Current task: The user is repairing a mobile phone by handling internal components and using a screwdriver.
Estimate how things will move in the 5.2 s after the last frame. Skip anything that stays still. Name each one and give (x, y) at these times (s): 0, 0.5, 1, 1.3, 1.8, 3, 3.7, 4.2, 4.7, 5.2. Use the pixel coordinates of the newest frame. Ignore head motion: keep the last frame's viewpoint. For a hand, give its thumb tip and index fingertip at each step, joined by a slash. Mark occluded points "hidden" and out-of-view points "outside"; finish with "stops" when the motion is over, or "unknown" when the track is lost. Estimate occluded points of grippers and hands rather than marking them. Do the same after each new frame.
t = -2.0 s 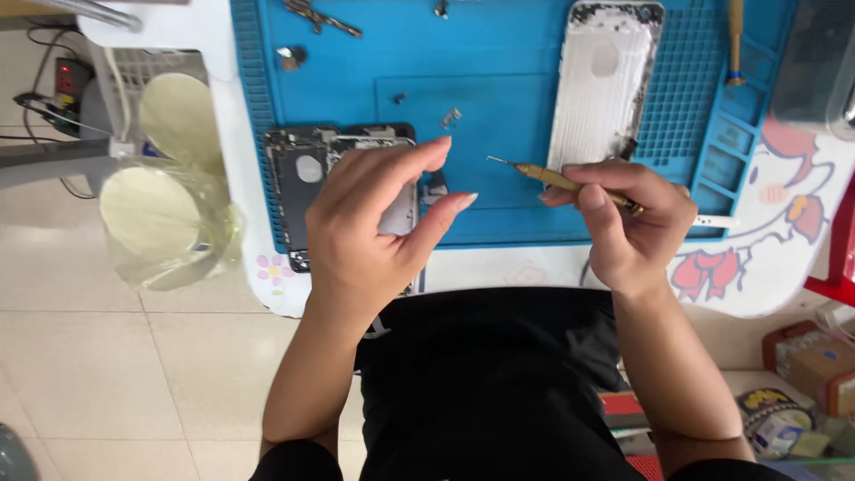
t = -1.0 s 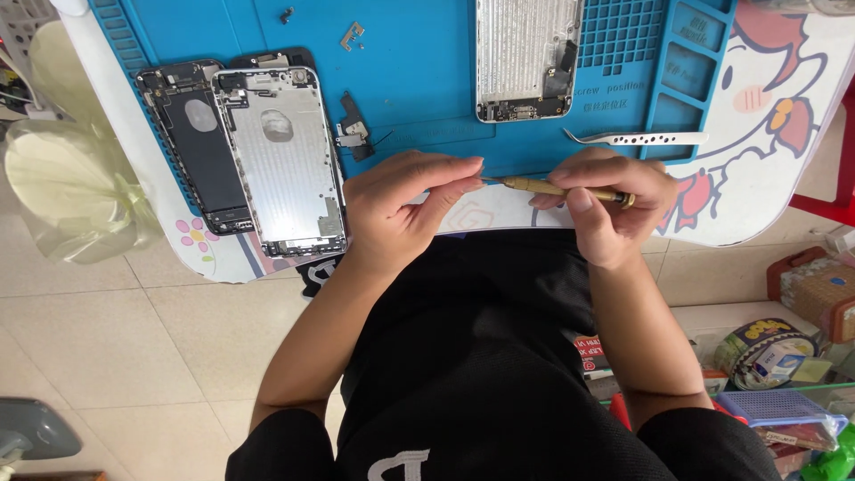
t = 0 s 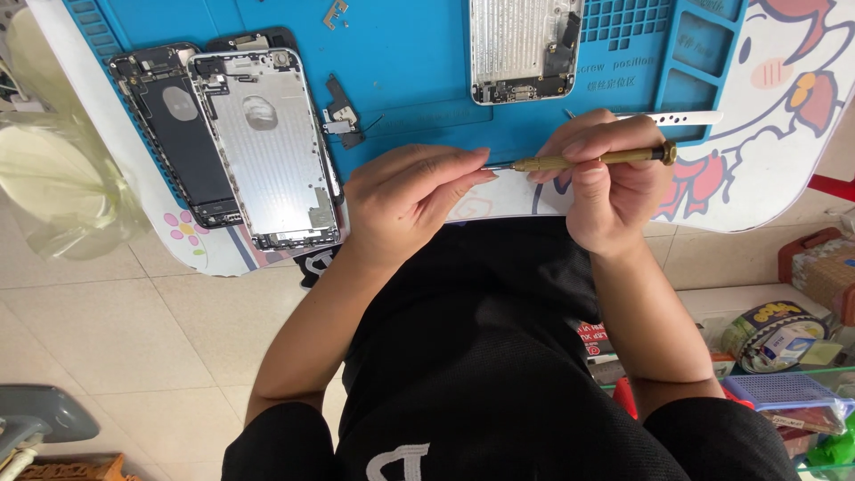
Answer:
gold precision screwdriver: (588, 159) (588, 157) (588, 156) (588, 156) (607, 147) (659, 104) (645, 112) (645, 110) (625, 105) (638, 75)
left hand: (490, 173)/(478, 152) (492, 178)/(484, 158) (497, 180)/(474, 157) (497, 179)/(475, 163) (498, 185)/(472, 138) (536, 116)/(555, 77) (537, 118)/(559, 71) (537, 118)/(559, 71) (537, 121)/(561, 71) (538, 125)/(559, 81)
right hand: (582, 165)/(582, 147) (581, 167)/(576, 145) (586, 163)/(579, 149) (587, 165)/(581, 143) (610, 151)/(601, 136) (615, 88)/(618, 78) (597, 93)/(609, 84) (588, 88)/(609, 80) (573, 101)/(590, 79) (614, 112)/(658, 80)

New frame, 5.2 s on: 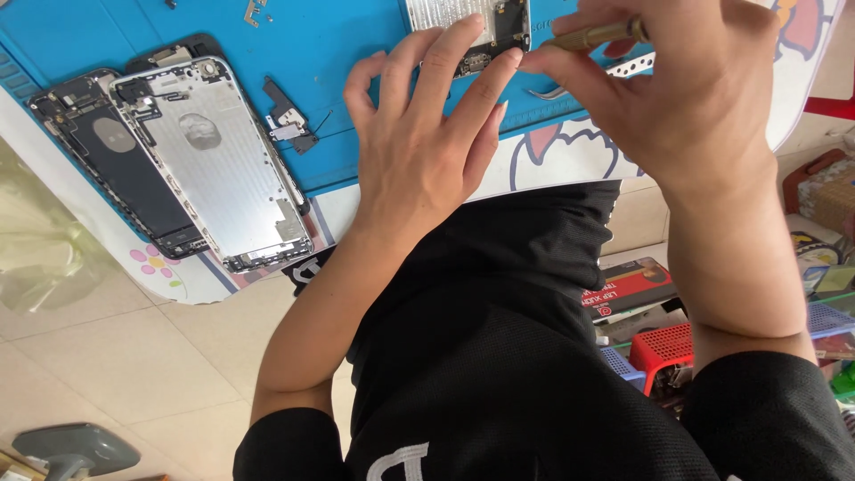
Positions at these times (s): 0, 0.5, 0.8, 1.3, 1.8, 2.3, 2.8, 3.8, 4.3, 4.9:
gold precision screwdriver: (590, 37) (561, 45) (538, 61) hidden hidden hidden (554, 50) (602, 101) (601, 116) (596, 118)
left hand: (496, 105)/(509, 55) (485, 110)/(501, 64) (487, 113)/(503, 67) (486, 115)/(502, 67) (482, 113)/(497, 68) (484, 112)/(500, 66) (482, 108)/(498, 65) (519, 130)/(511, 101) (510, 124)/(495, 106) (503, 119)/(495, 103)
right hand: (572, 83)/(614, 40) (598, 65)/(616, 21) (593, 54)/(628, 48) (576, 67)/(635, 37) (585, 54)/(643, 1) (576, 70)/(636, 30) (589, 64)/(641, 28) (582, 108)/(596, 84) (582, 117)/(595, 95) (570, 117)/(587, 101)

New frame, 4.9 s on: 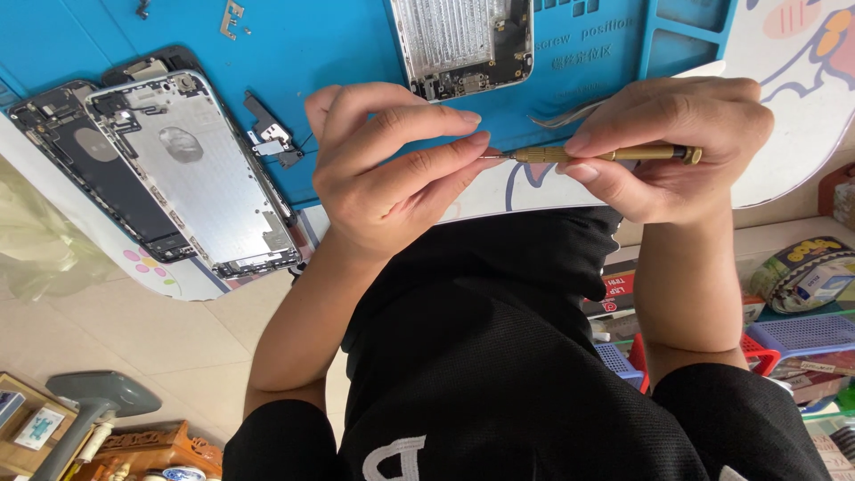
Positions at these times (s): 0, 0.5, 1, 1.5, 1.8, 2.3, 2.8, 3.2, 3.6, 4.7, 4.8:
gold precision screwdriver: (598, 154) (625, 151) (671, 61) (647, 85) (640, 90) (627, 101) (608, 87) (599, 92) (562, 103) (540, 99) (545, 94)
left hand: (493, 150)/(481, 140) (519, 167)/(488, 103) (489, 127)/(501, 77) (484, 108)/(510, 67) (483, 107)/(511, 68) (481, 104)/(515, 61) (480, 111)/(511, 68) (482, 118)/(509, 69) (485, 127)/(502, 85) (467, 133)/(503, 84) (470, 131)/(507, 85)
right hand: (570, 149)/(590, 133) (588, 155)/(613, 131) (616, 69)/(644, 36) (584, 90)/(618, 57) (571, 91)/(606, 59) (544, 113)/(592, 66) (518, 108)/(574, 64) (520, 100)/(557, 68) (513, 107)/(525, 70) (550, 104)/(601, 98) (574, 110)/(622, 102)

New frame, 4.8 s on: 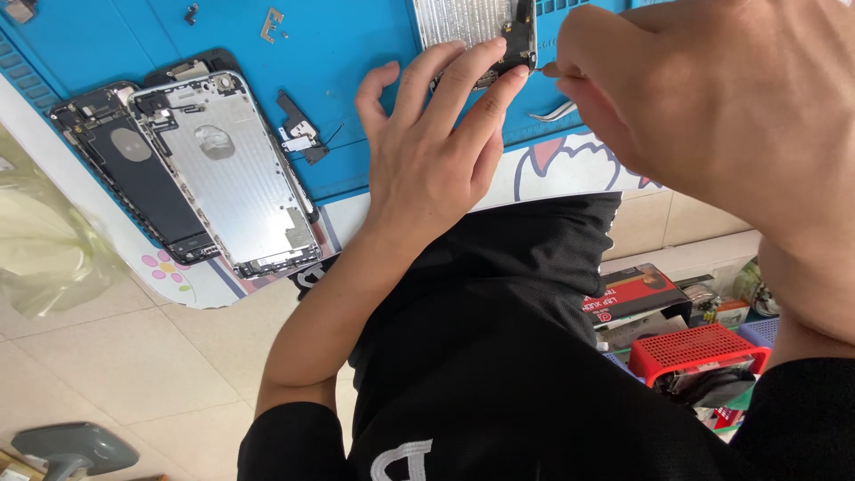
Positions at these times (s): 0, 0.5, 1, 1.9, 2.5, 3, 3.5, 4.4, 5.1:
gold precision screwdriver: (556, 69) (554, 68) (553, 69) (599, 67) (632, 134) (597, 144) (461, 190) outside outside
left hand: (484, 117)/(517, 71) (482, 118)/(514, 70) (482, 118)/(514, 70) (484, 119)/(512, 75) (529, 164)/(516, 134) (336, 138)/(330, 138) outside (190, 122)/(135, 46) (236, 95)/outside
right hand: (581, 81)/(621, 70) (555, 101)/(623, 66) (583, 81)/(632, 64) (595, 86)/(601, 77) (623, 123)/(632, 118) (628, 145)/(624, 133) (478, 195)/(495, 174) outside outside

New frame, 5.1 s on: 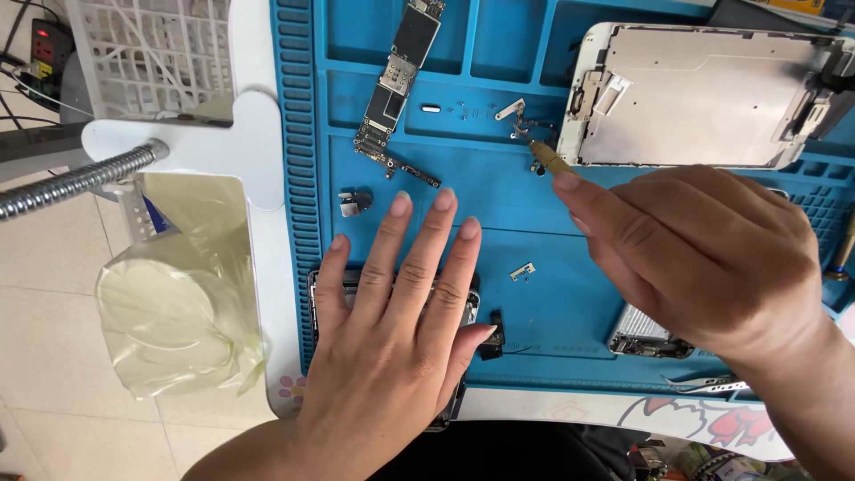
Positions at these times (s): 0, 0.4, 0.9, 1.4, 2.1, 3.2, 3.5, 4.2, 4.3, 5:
gold precision screwdriver: (553, 163) (546, 148) (514, 146) (533, 153) (614, 305) (749, 467) (742, 462) (717, 445) stops
left hand: (489, 334)/(469, 227) (491, 329)/(463, 223) (488, 322)/(459, 222) (481, 322)/(474, 241) (491, 342)/(468, 310) outside (631, 439)/(628, 442) (626, 424)/(624, 432) (626, 424)/(626, 430) (620, 415)/(622, 424)
right hand: (575, 214)/(568, 176) (574, 203)/(562, 162) (541, 201)/(527, 159) (580, 187)/(568, 153) (641, 302)/(609, 293) outside/(744, 449) outside/(736, 445) (729, 472)/(710, 425) (732, 471)/(709, 422) (726, 466)/(703, 418)

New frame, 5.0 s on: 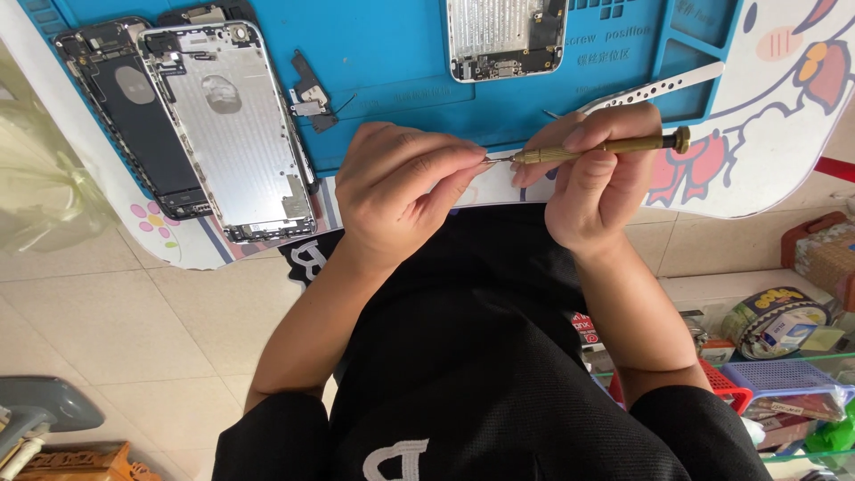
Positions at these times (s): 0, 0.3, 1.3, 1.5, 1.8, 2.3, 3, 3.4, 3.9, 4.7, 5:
gold precision screwdriver: (594, 148) (596, 144) (644, 122) (703, 74) (679, 63) (667, 66) (642, 84) (642, 78) (629, 86) (622, 64) (611, 61)
left hand: (485, 160)/(474, 157) (490, 160)/(475, 157) (485, 150)/(488, 111) (507, 124)/(514, 66) (531, 90)/(548, 42) (520, 80)/(550, 41) (515, 83)/(551, 41) (520, 88)/(553, 38) (516, 92)/(551, 36) (517, 93)/(549, 46) (514, 92)/(552, 39)
right hand: (604, 164)/(586, 139) (604, 159)/(586, 135) (667, 129)/(630, 114) (702, 77)/(689, 52) (659, 67)/(659, 45) (645, 69)/(650, 54) (604, 89)/(629, 65) (601, 85)/(623, 60) (597, 86)/(589, 69) (558, 73)/(589, 22) (561, 71)/(607, 44)

